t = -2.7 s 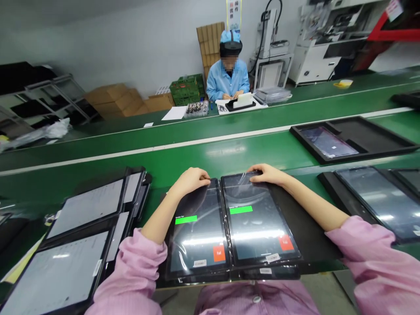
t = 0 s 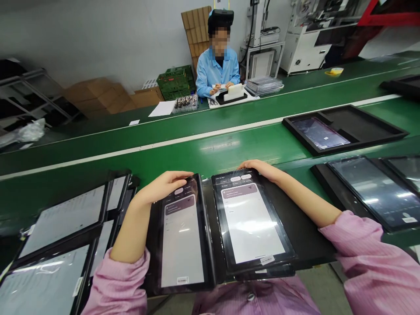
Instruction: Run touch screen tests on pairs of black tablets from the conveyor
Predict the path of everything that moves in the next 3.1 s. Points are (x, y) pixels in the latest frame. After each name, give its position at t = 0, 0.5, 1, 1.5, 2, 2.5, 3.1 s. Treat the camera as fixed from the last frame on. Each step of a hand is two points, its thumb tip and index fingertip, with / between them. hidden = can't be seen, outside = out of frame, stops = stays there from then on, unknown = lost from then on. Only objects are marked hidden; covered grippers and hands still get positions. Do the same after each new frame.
black tablet in clear film: (182, 234) (186, 235) (184, 217) (186, 230) (189, 236) stops
black tablet in clear film: (250, 219) (249, 217) (252, 209) (250, 218) stops
left hand: (192, 182)/(197, 177) (198, 181)/(198, 180) (196, 187)/(198, 176) (191, 177)/(198, 176) (207, 217)/(215, 184) (208, 200)/(211, 198) (194, 192)/(211, 194)
right hand: (244, 168)/(238, 174) (245, 167)/(242, 172) (247, 165)/(245, 161) (255, 173)/(252, 162) (274, 202)/(263, 199) (279, 190)/(266, 188) (267, 191)/(268, 185)

